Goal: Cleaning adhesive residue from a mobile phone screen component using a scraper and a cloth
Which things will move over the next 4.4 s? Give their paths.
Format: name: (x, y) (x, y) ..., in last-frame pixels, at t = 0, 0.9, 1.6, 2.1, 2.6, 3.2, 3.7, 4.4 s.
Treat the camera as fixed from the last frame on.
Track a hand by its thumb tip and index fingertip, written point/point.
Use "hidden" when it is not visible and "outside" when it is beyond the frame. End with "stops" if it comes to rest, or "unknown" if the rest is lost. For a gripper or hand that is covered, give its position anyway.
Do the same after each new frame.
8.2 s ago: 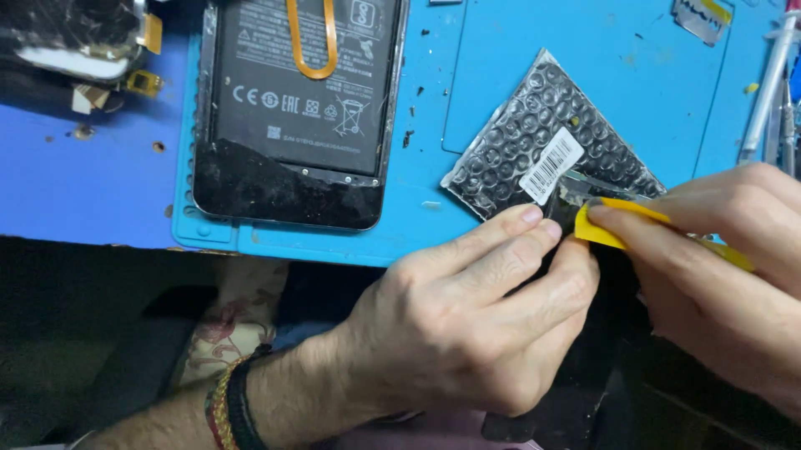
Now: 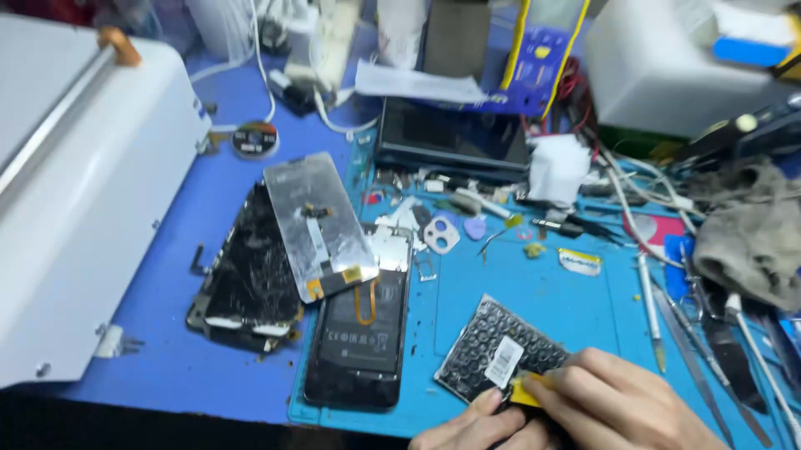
black phone screen panel: (526, 413) (513, 415) (538, 433) outside outside outside outside outside
left hand: (514, 416)/(541, 415) (495, 427)/(536, 408) unknown
right hand: (546, 423)/(528, 377) (560, 414)/(551, 393) (541, 406)/(541, 389) (557, 404)/(543, 376) (543, 414)/(527, 383) (543, 439)/(517, 384) (547, 441)/(522, 385) (553, 441)/(523, 384)

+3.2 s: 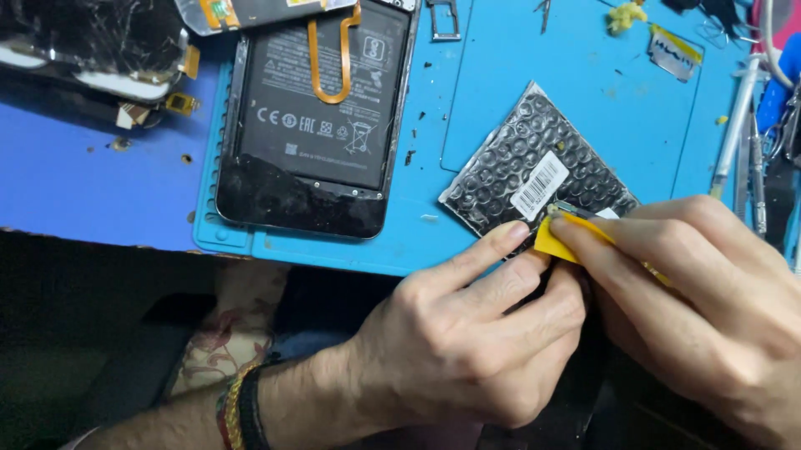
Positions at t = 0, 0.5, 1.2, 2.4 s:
right hand: (588, 297)/(567, 224) (586, 298)/(570, 225) (591, 297)/(566, 224) (576, 283)/(556, 218)

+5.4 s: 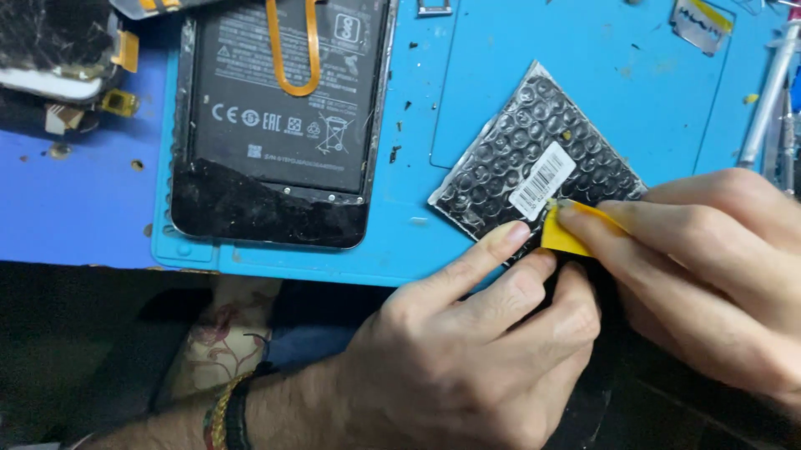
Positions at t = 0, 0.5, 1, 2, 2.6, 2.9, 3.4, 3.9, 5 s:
yellow plastic scraper sheet: hidden hidden (615, 249) (596, 257) (647, 283) (621, 267) (615, 257) (622, 253) (603, 243)
black phone screen panel: (601, 331) (605, 332) (626, 348) hidden (657, 393) (637, 377) (626, 362) (622, 351) (621, 353)
left hand: (590, 328)/(589, 295) (587, 327)/(587, 294) (602, 339)/(597, 313) unknown

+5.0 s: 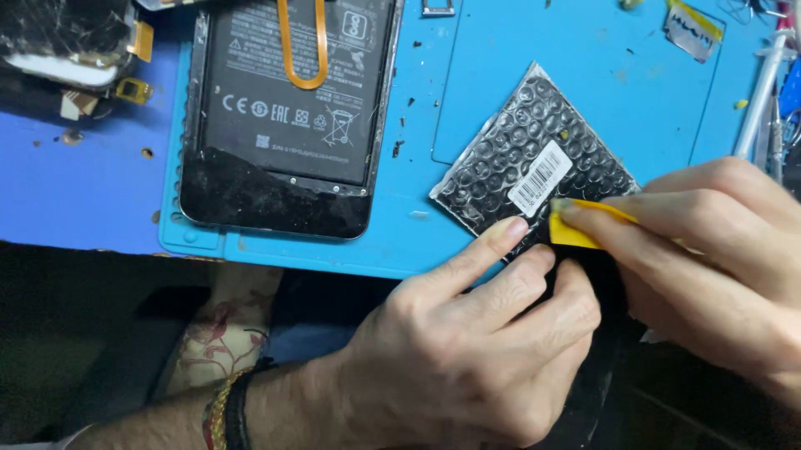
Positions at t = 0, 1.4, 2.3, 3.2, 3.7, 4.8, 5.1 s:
yellow plastic scraper sheet: (584, 224) (575, 228) (590, 226) (646, 265) (611, 240) (577, 222) (565, 217)
black phone screen panel: (598, 325) (598, 332) (612, 346) (641, 364) (621, 353) (591, 346) (588, 341)
left hand: (582, 320)/(582, 298) (577, 327)/(581, 302) (608, 327)/(597, 312) (641, 326)/(644, 306) (600, 317)/(602, 298) (589, 315)/(581, 306) (580, 308)/(574, 303)
right hand: (623, 275)/(578, 213) (613, 275)/(582, 208) (629, 279)/(597, 212) (673, 287)/(645, 225) (639, 277)/(606, 219) (599, 270)/(571, 203) (591, 268)/(564, 197)

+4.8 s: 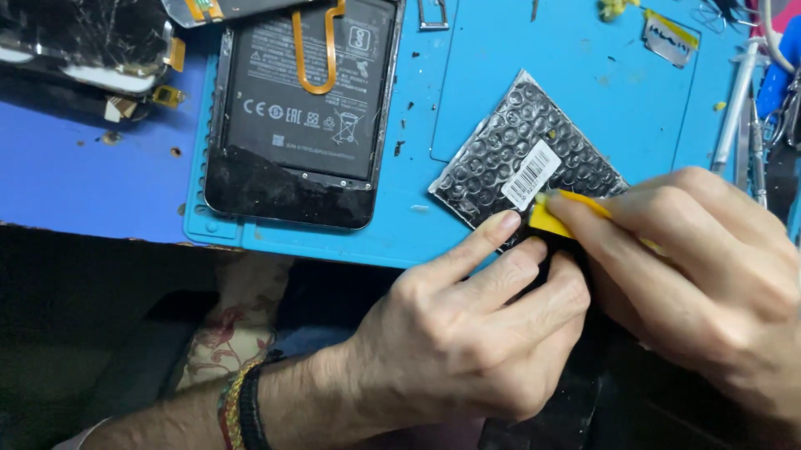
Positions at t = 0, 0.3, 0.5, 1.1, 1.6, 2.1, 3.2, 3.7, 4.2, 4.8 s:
yellow plastic scraper sheet: (566, 215) (554, 211) (563, 210) (564, 203) (730, 149) (725, 169) stops
black phone screen panel: (578, 325) (576, 320) (579, 313) (587, 319) (617, 331) (624, 339) (638, 419) (628, 413) (673, 376) (719, 282)
left hand: (574, 294)/(571, 291) (567, 288)/(565, 289) (569, 293)/(570, 287) (581, 297)/(578, 289) (619, 310)/(617, 291) (611, 332)/(623, 300) (632, 369)/(656, 347) (625, 380)/(651, 343) outside outside/(773, 234)
right hand: (586, 258)/(559, 197) (578, 256)/(552, 193) (588, 257)/(561, 192) (584, 222)/(559, 183) (666, 160)/(697, 118) (587, 181)/(566, 138) (685, 35)/(735, 19) outside (773, 359)/(761, 295) (799, 207)/(769, 193)

